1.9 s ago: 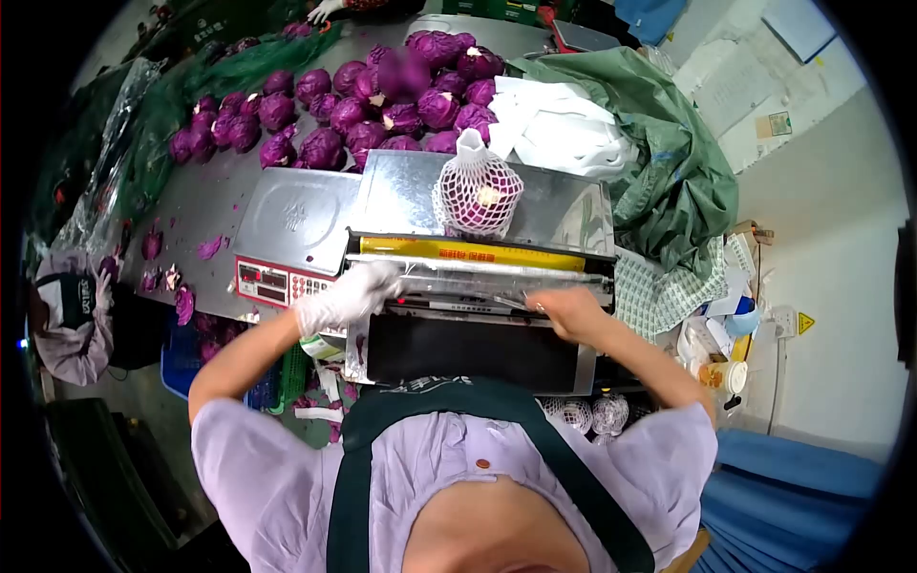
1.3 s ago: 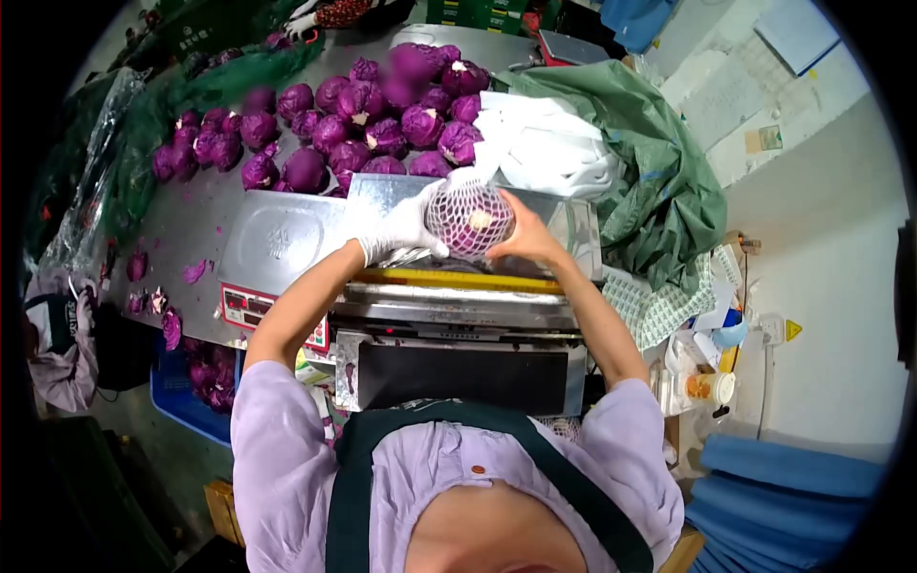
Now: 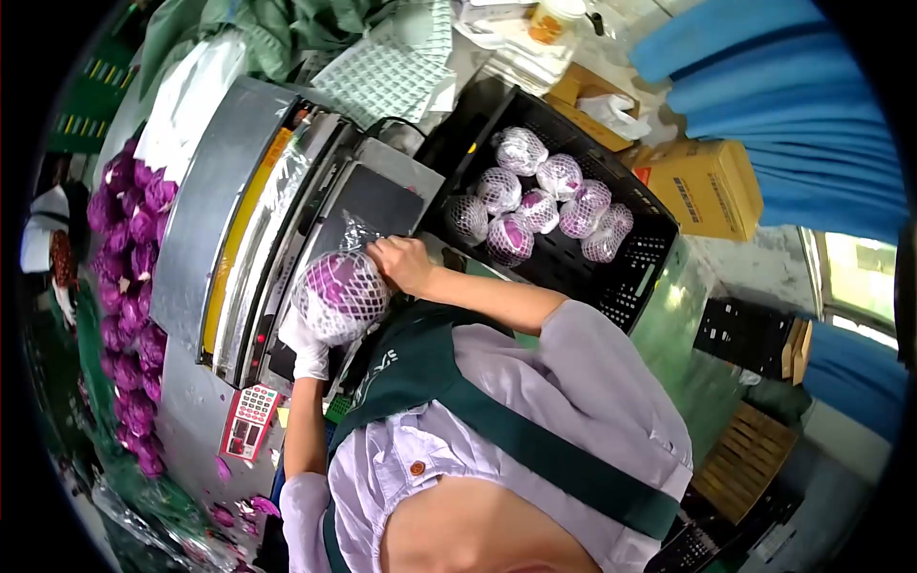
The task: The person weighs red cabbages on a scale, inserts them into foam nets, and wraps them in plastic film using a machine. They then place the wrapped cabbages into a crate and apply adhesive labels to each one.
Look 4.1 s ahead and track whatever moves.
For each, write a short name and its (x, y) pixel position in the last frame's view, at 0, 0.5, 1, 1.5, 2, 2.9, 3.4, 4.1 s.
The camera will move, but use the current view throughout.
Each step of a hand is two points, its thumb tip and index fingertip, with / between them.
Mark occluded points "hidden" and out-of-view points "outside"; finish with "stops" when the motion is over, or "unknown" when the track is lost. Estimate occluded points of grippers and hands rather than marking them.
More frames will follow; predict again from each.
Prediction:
red cabbage in white foam net: (341, 295) (461, 362) (499, 306) (561, 252) (564, 228) hidden hidden hidden
red cabbage: hidden hidden hidden hidden (125, 331) (104, 345) (181, 401) (186, 459)
white foam net sleeve: hidden hidden hidden hidden hidden (195, 104) (83, 141) (241, 387)
left hand: (310, 301)/(302, 295) (453, 313)/(472, 314) (441, 261)/(479, 277) (478, 216)/(489, 221) (133, 333)/(135, 327) (93, 350)/(101, 336) (154, 400)/(166, 400) (205, 406)/(204, 393)
right hand: (374, 253)/(378, 253) (371, 310)/(405, 277) (518, 263)/(499, 240) (598, 238)/(582, 235) (521, 125)/(527, 129) (218, 113)/(209, 119) (96, 84)/(101, 82) (167, 366)/(172, 364)

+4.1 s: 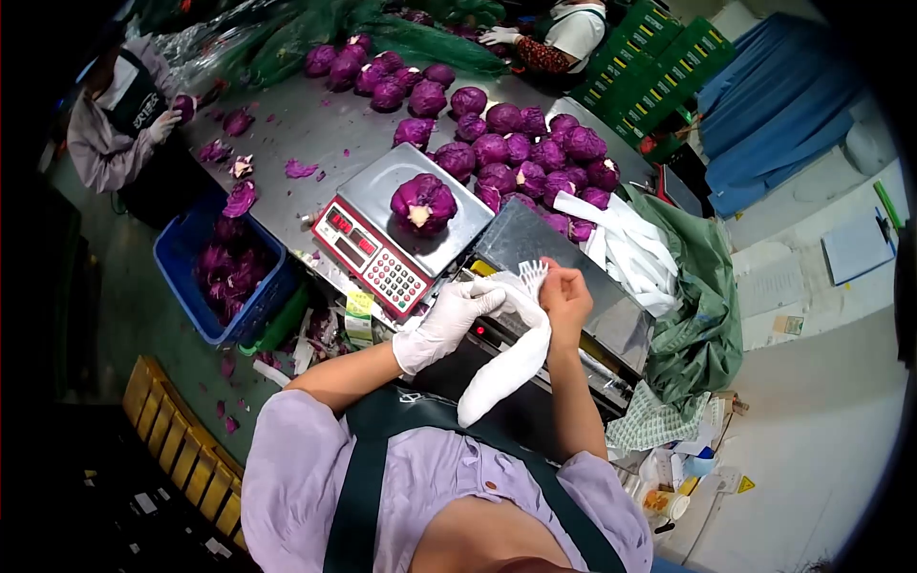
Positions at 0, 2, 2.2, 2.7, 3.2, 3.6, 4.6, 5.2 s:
red cabbage: (423, 205) (416, 232) (434, 309) (538, 273) (584, 275) (577, 277) (580, 320) (511, 400)
white foam net sleeve: (516, 351) (400, 257) (433, 298) (544, 271) (580, 278) (578, 279) (580, 320) (511, 400)
left hand: (499, 294)/(507, 296) (374, 218)/(420, 231) (411, 265)/(437, 269) (517, 238)/(536, 247) (548, 255)/(539, 255) (503, 305)/(522, 300) (565, 332)/(566, 306) (492, 382)/(469, 379)
right hand: (549, 272)/(546, 276) (451, 232)/(450, 219) (478, 246)/(461, 251) (570, 295)/(579, 250) (620, 279)/(606, 289) (572, 356)/(567, 348) (600, 334)/(595, 313) (537, 432)/(534, 446)

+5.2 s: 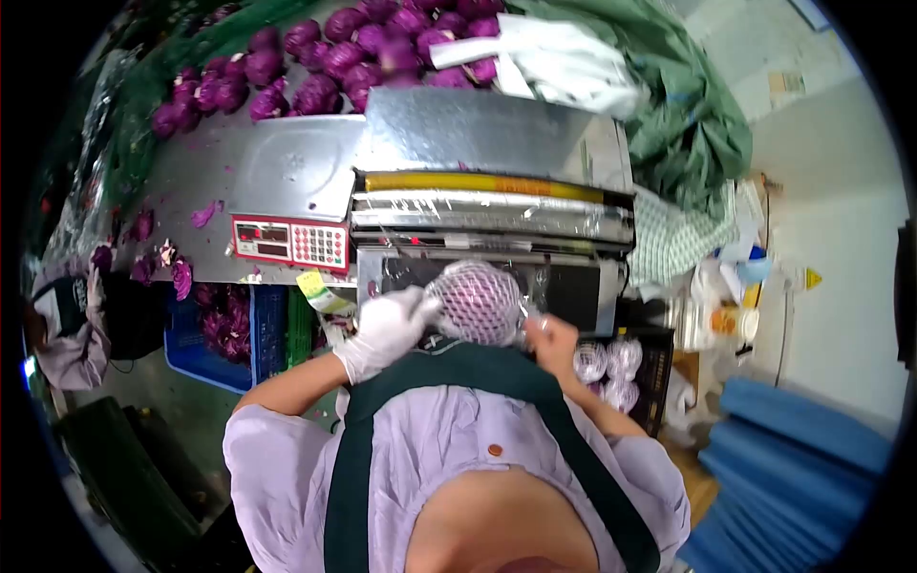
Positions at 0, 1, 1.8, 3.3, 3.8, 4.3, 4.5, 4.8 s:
red cabbage: (474, 302) (524, 426) (552, 468) (555, 457) stops
white foam net sleeve: (474, 302) (524, 426) (552, 468) (555, 457) stops
strip of yellow-green labels: (318, 292) (318, 292) hidden (296, 310) (544, 458) (571, 470) (579, 475) (577, 465)
yellow-green adhesive label: hidden hidden hidden hidden (575, 462) (606, 457) stops
left hand: (433, 299)/(416, 305) (564, 375)/(568, 381) (486, 356)/(481, 363) (303, 326)/(308, 322) (554, 471)/(558, 458) (585, 474)/(593, 469) (597, 475)/(598, 471) (593, 470)/(591, 462)
right hand: (525, 321)/(533, 337) (510, 420)/(513, 388) (583, 479)/(573, 475) (502, 450)/(504, 447) (582, 468)/(579, 466) (611, 462)/(613, 470) (600, 477)/(598, 469) (597, 475)/(590, 475)

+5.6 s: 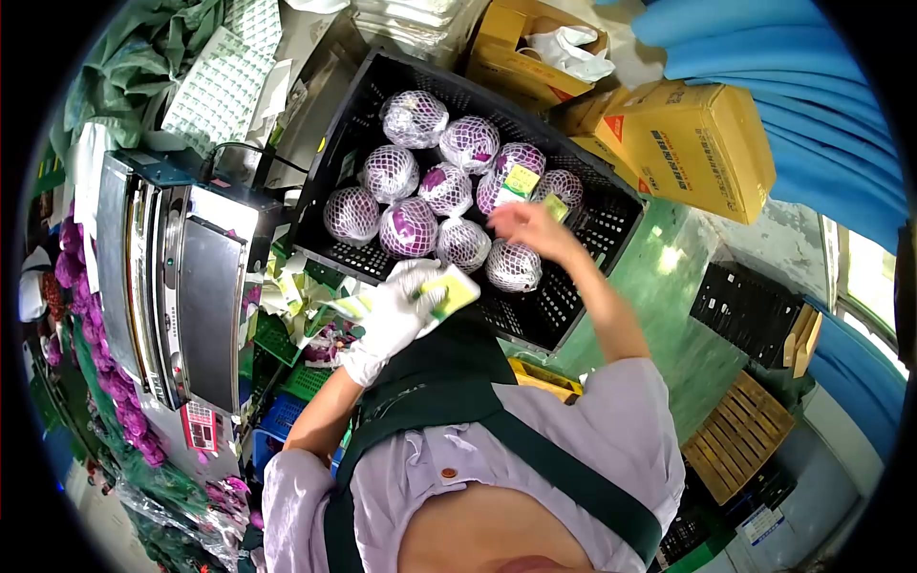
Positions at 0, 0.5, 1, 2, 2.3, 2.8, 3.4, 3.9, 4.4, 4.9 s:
strip of yellow-green labels: (444, 297) (425, 242) (392, 231) (357, 279) (369, 280) (351, 282) (328, 308) (344, 316) (354, 326) (338, 312)
yellow-green adhesive label: hidden (450, 185) (471, 145) (481, 142) stops
yellow-green adhesive label: hidden hidden hidden hidden hidden hidden (348, 301) (351, 291) (375, 179) (381, 174)
left hand: (441, 293)/(440, 274) (430, 254)/(418, 246) (383, 224)/(398, 230) (347, 276)/(351, 281) (360, 278)/(363, 285) (338, 271)/(347, 282) (309, 306)/(265, 274) (355, 318)/(343, 312) (350, 342)/(355, 336) (327, 311)/(321, 293)
right hand: (499, 222)/(505, 213) (464, 178)/(465, 183) (461, 153)/(480, 141) (404, 104)/(424, 93) (385, 117)/(399, 93) (429, 160)/(437, 133) (354, 315)/(348, 279) (359, 273)/(361, 266) (365, 177)/(374, 144) (349, 308)/(356, 305)

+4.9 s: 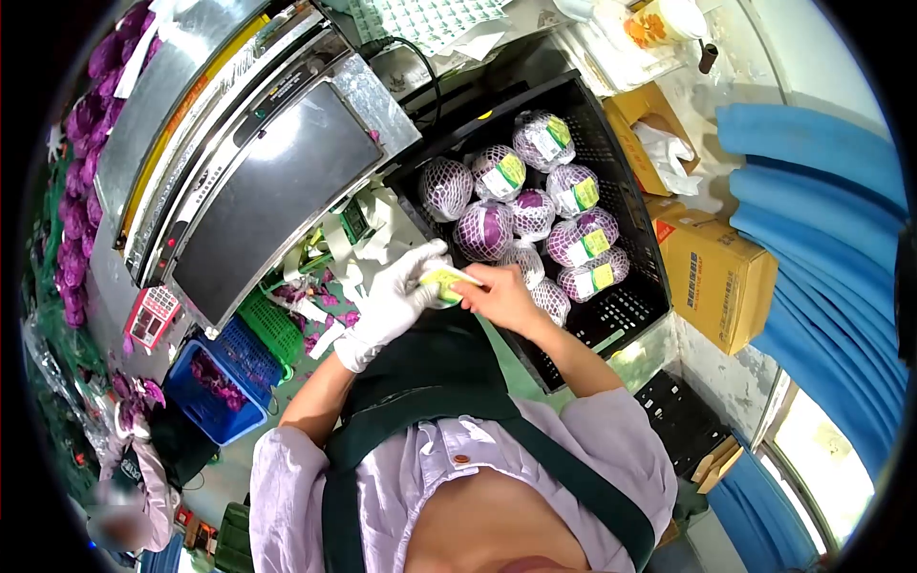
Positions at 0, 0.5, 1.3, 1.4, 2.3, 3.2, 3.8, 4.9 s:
strip of yellow-green labels: (444, 284) (394, 307) (434, 324) (423, 340) (450, 333) (467, 297) (500, 304) (494, 331)
yellow-green adhesive label: (450, 281) (444, 189) stops
yellow-green adhesive label: hidden (405, 288) (437, 321) (425, 339) (489, 229) stops
yellow-green adhesive label: hidden hidden hidden hidden (459, 321) (468, 297) (553, 215) (533, 213)
yellow-green adhesive label: hidden hidden hidden hidden hidden hidden (499, 305) (485, 327)
left hand: (440, 278)/(436, 257) (387, 325)/(379, 316) (434, 309)/(420, 302) (433, 320)/(419, 313) (433, 351)/(434, 337) (466, 277)/(462, 269) (485, 316)/(484, 299) (493, 320)/(498, 306)
right hand: (456, 285)/(460, 285) (437, 188)/(465, 168) (499, 277)/(497, 275) (557, 241)/(556, 235) (484, 223)/(508, 198) (477, 309)/(480, 288) (554, 211)/(564, 202) (496, 336)/(503, 329)

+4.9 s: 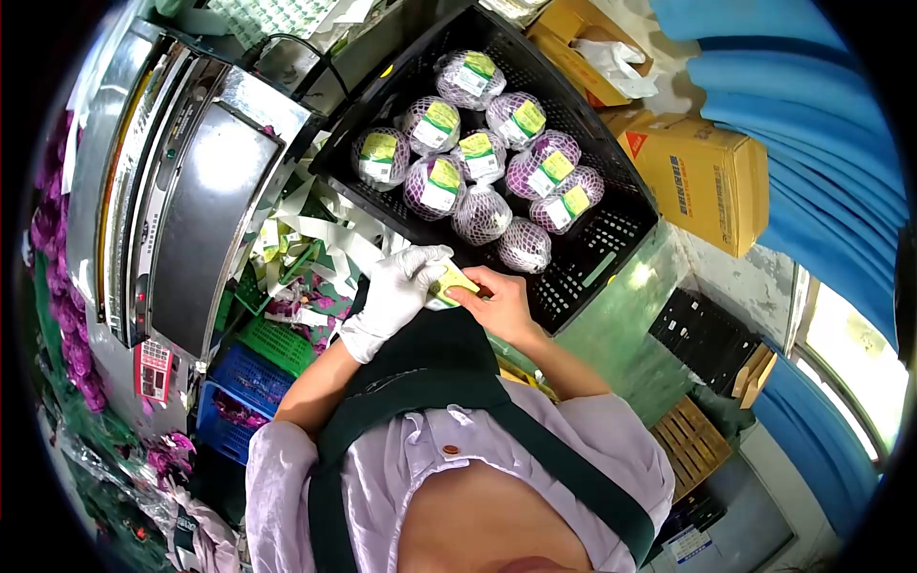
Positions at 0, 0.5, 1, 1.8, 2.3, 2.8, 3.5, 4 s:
strip of yellow-green labels: (449, 285) (426, 280) (421, 252) (428, 256) (440, 270) (264, 388) (202, 393) (192, 384)
yellow-green adhesive label: (453, 284) (491, 204) (481, 214) (487, 216) (487, 216) (487, 216) hidden hidden
yellow-green adhesive label: hidden hidden (428, 284) (534, 254) (516, 283) (475, 346) hidden hidden
left hand: (442, 274)/(444, 257) (424, 292)/(424, 278) (406, 261)/(415, 261) (401, 239)/(402, 236) (419, 244)/(418, 243) (259, 337)/(214, 324) (191, 378)/(196, 372) (184, 385)/(193, 383)
right hand: (452, 290)/(459, 280) (493, 205)/(509, 200) (464, 224)/(482, 200) (535, 258)/(554, 262) (501, 261)/(518, 232) (329, 360)/(330, 348) (236, 384)/(236, 373) (304, 22)/(314, 18)

